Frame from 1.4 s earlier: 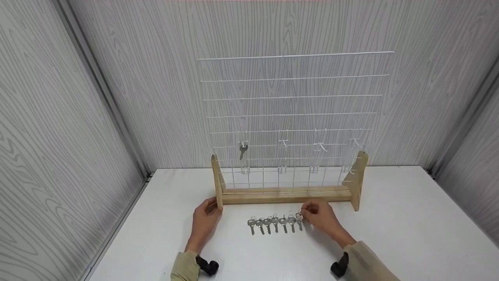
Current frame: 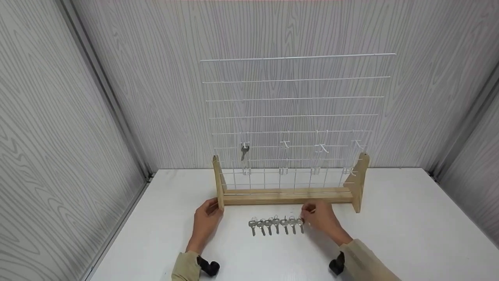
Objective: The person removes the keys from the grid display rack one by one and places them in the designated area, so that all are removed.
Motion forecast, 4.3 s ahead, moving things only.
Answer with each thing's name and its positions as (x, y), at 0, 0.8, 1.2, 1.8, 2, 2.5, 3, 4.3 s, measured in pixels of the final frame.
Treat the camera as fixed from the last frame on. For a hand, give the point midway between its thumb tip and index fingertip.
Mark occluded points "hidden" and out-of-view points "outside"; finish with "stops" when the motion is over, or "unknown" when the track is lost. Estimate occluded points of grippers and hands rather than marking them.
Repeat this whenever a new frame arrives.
right hand: (298, 208) (288, 186) (274, 173) (250, 149) (246, 145) stops

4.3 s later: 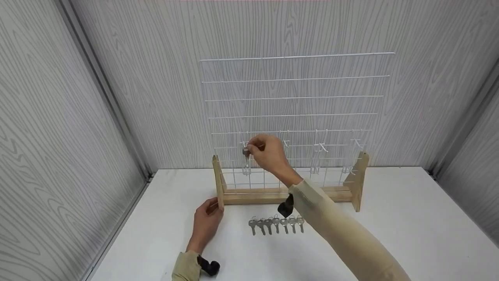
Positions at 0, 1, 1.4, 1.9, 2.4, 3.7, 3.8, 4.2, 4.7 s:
silver key with small ring: (246, 155) (249, 163) (267, 167) (286, 174) (299, 181) (307, 211) (307, 212) (308, 218) (309, 222)
right hand: (244, 143) (246, 150) (264, 155) (286, 163) (299, 171) (304, 196) (305, 199) (306, 204) (307, 209)

